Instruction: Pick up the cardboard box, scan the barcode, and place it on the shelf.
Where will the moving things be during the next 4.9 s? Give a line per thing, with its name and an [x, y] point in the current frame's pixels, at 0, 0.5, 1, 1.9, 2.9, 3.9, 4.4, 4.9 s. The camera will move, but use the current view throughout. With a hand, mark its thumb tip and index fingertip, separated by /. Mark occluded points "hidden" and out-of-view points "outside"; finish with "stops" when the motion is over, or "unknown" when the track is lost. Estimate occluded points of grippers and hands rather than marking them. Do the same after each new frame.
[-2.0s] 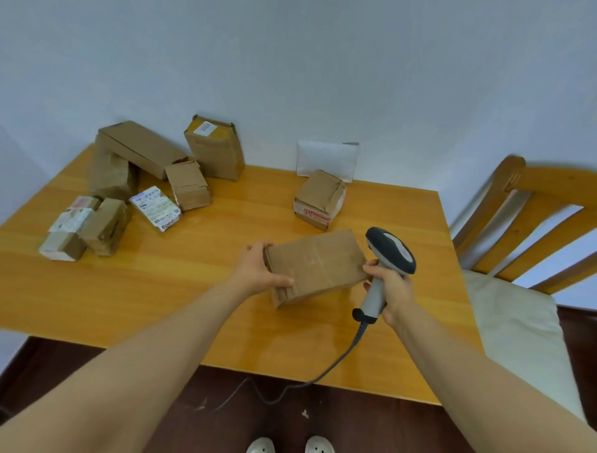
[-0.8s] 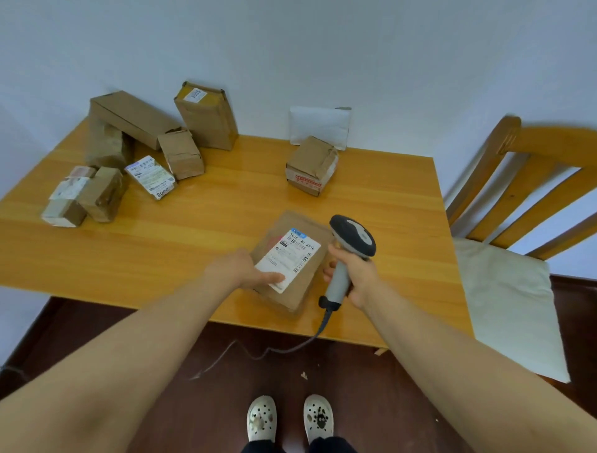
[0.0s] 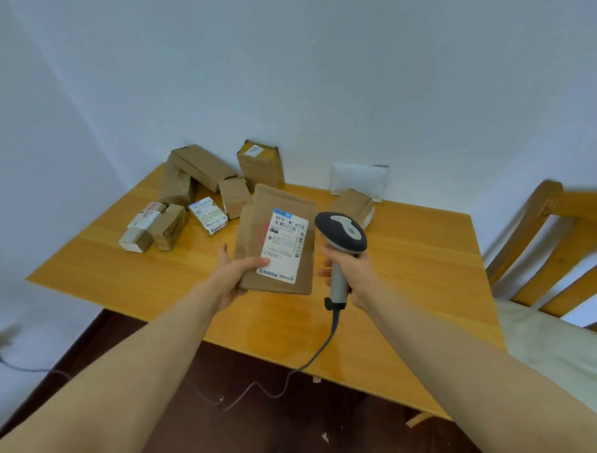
gray and black barcode scanner: [340, 254] [305, 238] [294, 229] [273, 238] hidden hidden hidden hidden
cardboard box with blue and white label: [277, 241] [227, 213] [222, 212] [203, 228] hidden hidden hidden hidden
left hand: [270, 268]/[233, 247] [232, 234]/[182, 222] [227, 230]/[180, 223] [195, 249]/[174, 240] unknown
right hand: [316, 249]/[322, 250] [277, 246]/[289, 245] [267, 235]/[277, 236] [246, 249]/[253, 242] unknown

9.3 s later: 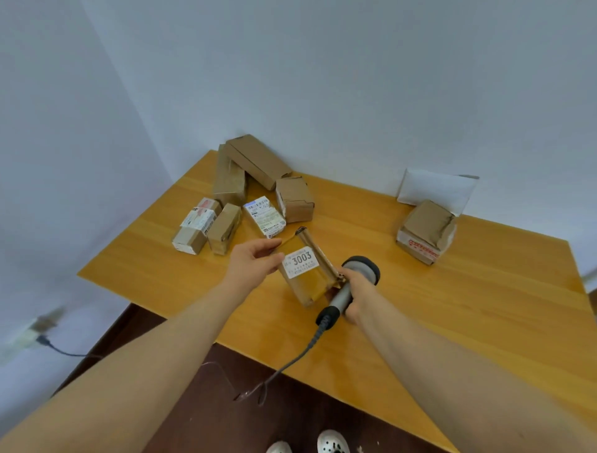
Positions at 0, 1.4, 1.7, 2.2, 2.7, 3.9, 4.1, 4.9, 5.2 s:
gray and black barcode scanner: [351, 287] [300, 231] [295, 227] [292, 227] [292, 224] [175, 350] outside hidden hidden
yellow-taped box with 3003 label: [308, 267] [212, 191] [206, 191] [199, 190] [196, 189] [69, 376] outside hidden hidden
left hand: [282, 256]/[280, 242] [237, 226]/[194, 142] [230, 224]/[185, 143] [228, 224]/[177, 146] [225, 224]/[176, 145] outside outside unknown
right hand: [328, 268]/[334, 281] [273, 248]/[286, 246] [268, 245]/[280, 241] [263, 247]/[275, 245] [263, 245]/[278, 243] [126, 339]/[142, 365] outside unknown

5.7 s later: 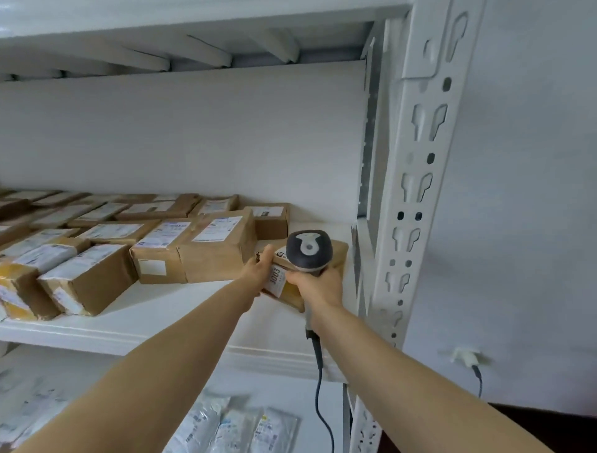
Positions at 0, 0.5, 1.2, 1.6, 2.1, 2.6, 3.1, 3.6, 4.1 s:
gray and black barcode scanner: [310, 266] [331, 266] [338, 264] [338, 265] [325, 268] [346, 401] outside hidden hidden
yellow-taped box with 3003 label: [298, 274] [321, 245] [318, 228] [316, 218] [311, 213] [318, 222] [318, 222] hidden hidden
left hand: [271, 244]/[268, 260] [320, 261]/[306, 238] [311, 237]/[330, 214] [318, 226]/[323, 203] [308, 243]/[314, 212] [333, 340]/[326, 313] outside outside outside
right hand: [279, 270]/[299, 261] [314, 270]/[320, 264] [317, 260]/[326, 259] [320, 260]/[328, 259] [304, 266]/[312, 261] [309, 408]/[317, 390] outside outside outside

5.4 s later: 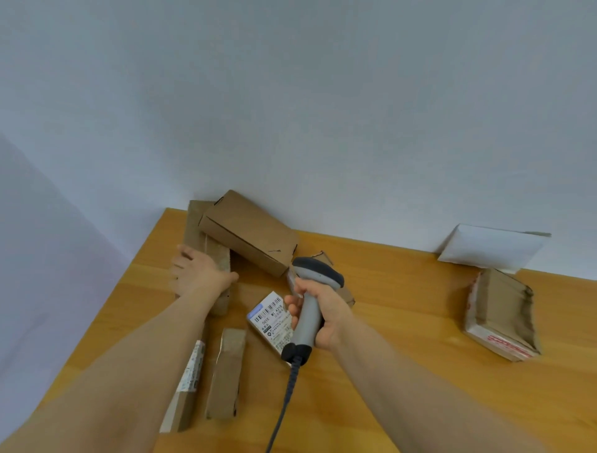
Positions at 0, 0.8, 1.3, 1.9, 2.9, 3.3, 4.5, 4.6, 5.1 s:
gray and black barcode scanner: [312, 299] [344, 406] outside outside outside outside outside outside hidden
long taped cardboard box: [207, 254] outside outside hidden hidden outside hidden hidden hidden
left hand: [236, 277]/[176, 245] outside outside outside unknown
right hand: [289, 286]/[290, 293] [299, 425]/[310, 418] outside outside outside outside outside outside unknown

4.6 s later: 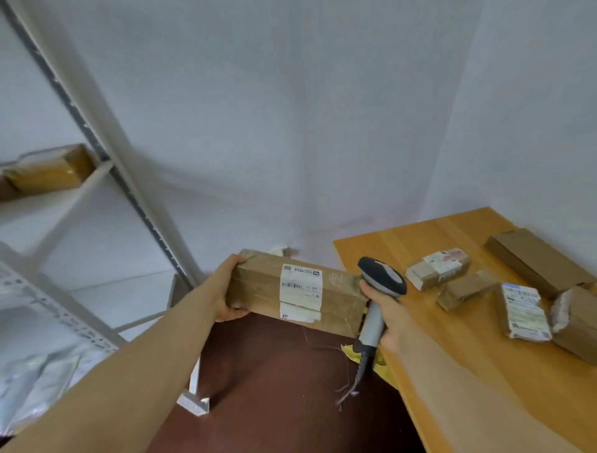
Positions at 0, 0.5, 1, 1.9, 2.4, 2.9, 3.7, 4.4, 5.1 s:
gray and black barcode scanner: [378, 299] [127, 364] outside outside outside outside outside outside [86, 398]
long taped cardboard box: [297, 293] [76, 368] outside [28, 246] [39, 246] [39, 237] [58, 198] [60, 187] [60, 187]
left hand: [253, 259]/[241, 278] outside outside outside outside outside outside outside [105, 360]/[124, 333]
right hand: [353, 285]/[353, 290] [66, 369]/[124, 352] outside outside outside outside outside outside [60, 375]/[79, 378]

